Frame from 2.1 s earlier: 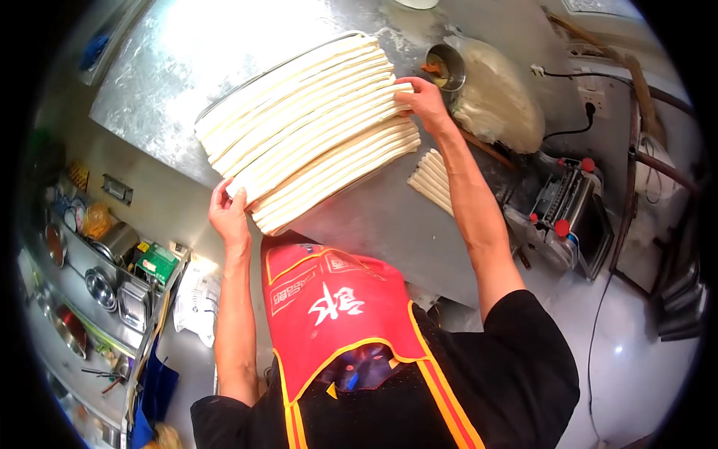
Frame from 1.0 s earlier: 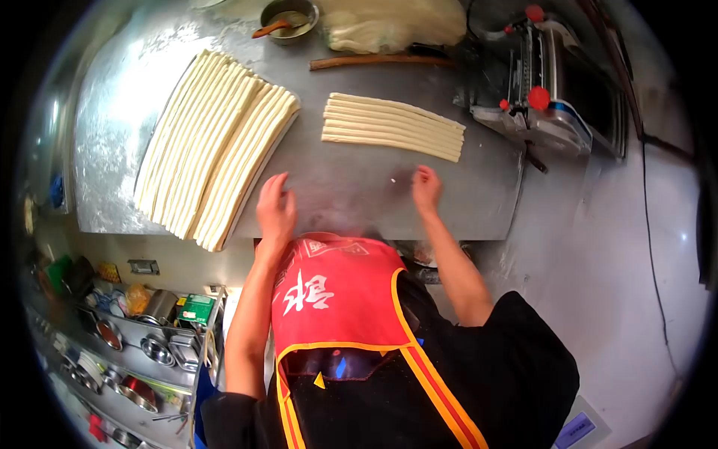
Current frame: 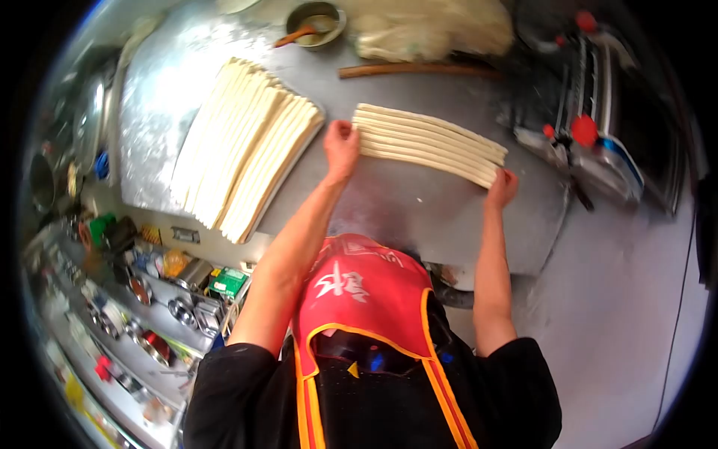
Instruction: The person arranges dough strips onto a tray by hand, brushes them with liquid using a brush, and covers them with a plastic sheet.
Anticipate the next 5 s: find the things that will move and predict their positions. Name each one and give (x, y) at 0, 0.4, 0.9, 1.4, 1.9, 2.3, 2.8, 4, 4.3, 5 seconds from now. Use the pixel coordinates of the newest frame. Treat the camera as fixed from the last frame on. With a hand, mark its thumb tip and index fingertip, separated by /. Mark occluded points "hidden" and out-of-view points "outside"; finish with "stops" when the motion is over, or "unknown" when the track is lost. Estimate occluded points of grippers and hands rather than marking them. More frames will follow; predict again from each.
metal tray of dough strips: (243, 149) (243, 149) (243, 149) (243, 149) (243, 149) (243, 149) (243, 149) (235, 149) (217, 150) (243, 146)
bunch of long dough strips: (426, 147) (435, 148) (334, 156) (278, 164) (277, 168) (275, 170) (273, 167) hidden hidden hidden
left hand: (354, 128)/(350, 124) (361, 147)/(361, 133) (252, 227)/(242, 219) (223, 234)/(215, 229) (217, 230)/(209, 226) (219, 232)/(214, 232) (219, 227)/(206, 228) (185, 214)/(189, 206) (166, 195)/(164, 189) (191, 207)/(197, 203)
right hand: (499, 167)/(503, 168) (487, 175)/(496, 164) (383, 120)/(378, 99) (285, 103)/(284, 93) (283, 102)/(283, 87) (277, 110)/(277, 93) (267, 118)/(261, 97) (230, 83)/(237, 64) (219, 77)/(223, 59) (284, 31)/(288, 23)

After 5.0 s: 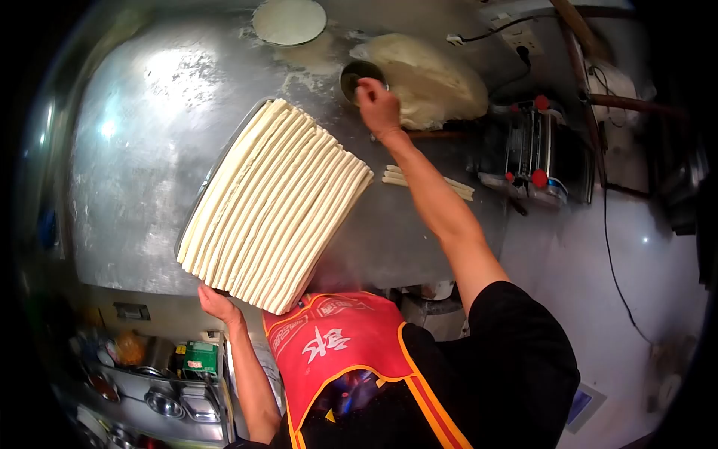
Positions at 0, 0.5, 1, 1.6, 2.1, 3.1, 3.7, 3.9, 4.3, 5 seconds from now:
wooden-handled pastry brush: (369, 89) (382, 83) (365, 92) (205, 261) (229, 263) (362, 153) (310, 144) (227, 262) (304, 114) (311, 161)
left hand: (204, 282)/(207, 276) (224, 287)/(228, 277) (226, 285)/(230, 278) (224, 288)/(237, 286) (226, 285)/(238, 278) (225, 285)/(236, 278) (244, 358)/(247, 358) (260, 365)/(263, 365) (257, 360)/(258, 360) (259, 351)/(259, 351)
right hand: (356, 91)/(358, 83) (392, 84)/(389, 80) (379, 91)/(374, 88) (219, 258)/(212, 256) (230, 271)/(231, 268) (362, 154)/(358, 157) (307, 143)/(304, 146) (227, 256)/(232, 258) (290, 127)/(291, 137) (301, 167)/(304, 172)

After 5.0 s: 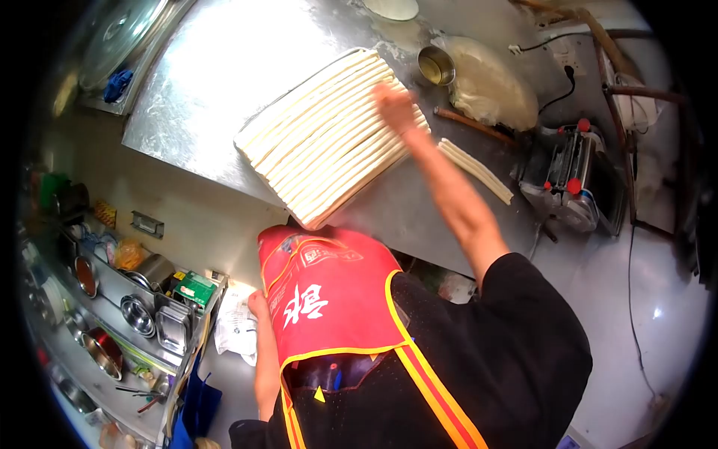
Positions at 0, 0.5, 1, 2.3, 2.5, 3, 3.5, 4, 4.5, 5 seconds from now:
wooden-handled pastry brush: (385, 95) (426, 96) (403, 117) (369, 163) (435, 138) (344, 202) (318, 223) (304, 220) (299, 176) (414, 69)
left hand: (260, 288)/(259, 289) (268, 292)/(268, 293) (280, 299)/(279, 300) (287, 296)/(284, 296) (289, 296)/(285, 294) (286, 295)/(282, 293) (283, 299)/(280, 297) (281, 297)/(278, 296) (251, 242)/(252, 239) (280, 202)/(291, 201)
right hand: (378, 92)/(378, 99) (428, 91)/(424, 93) (407, 112)/(401, 116) (367, 173)/(368, 173) (434, 135)/(431, 138) (347, 208)/(343, 204) (315, 231)/(312, 227) (305, 226)/(298, 223) (296, 180)/(290, 173) (424, 62)/(421, 65)

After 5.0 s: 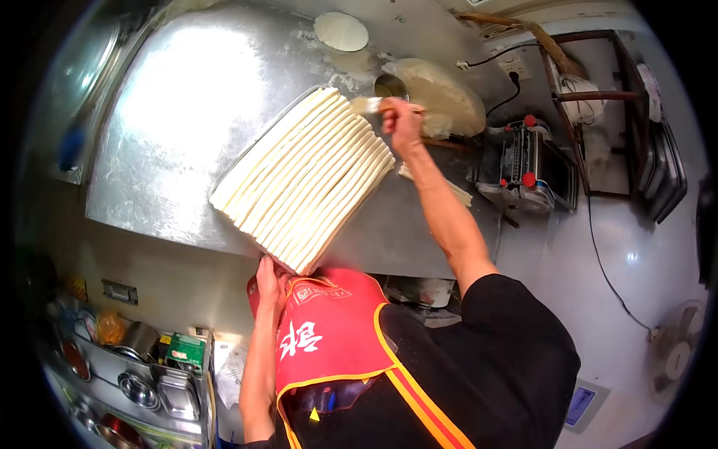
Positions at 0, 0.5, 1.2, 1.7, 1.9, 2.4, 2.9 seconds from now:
metal tray of dough strips: (303, 180) (278, 178) (273, 185) (282, 203) (281, 203) (276, 189) (283, 173)
wooden-handled pastry brush: (379, 106) (398, 107) stops
clear plastic sheet: (185, 9) (185, 9) (185, 9) (196, 2) (195, 14) (189, 78) (229, 146)
left hand: (267, 256)/(276, 252) (203, 229)/(207, 226) (150, 111)/(148, 112) (196, 7)/(194, 8) (199, 10)/(196, 13) (166, 93)/(156, 92) (199, 91)/(214, 83)
right hand: (390, 99)/(387, 102) (413, 108)/(406, 106) (369, 180)/(363, 190) (375, 184)/(370, 192) (375, 183)/(369, 191) (373, 181)/(365, 189) (342, 149)/(315, 157)

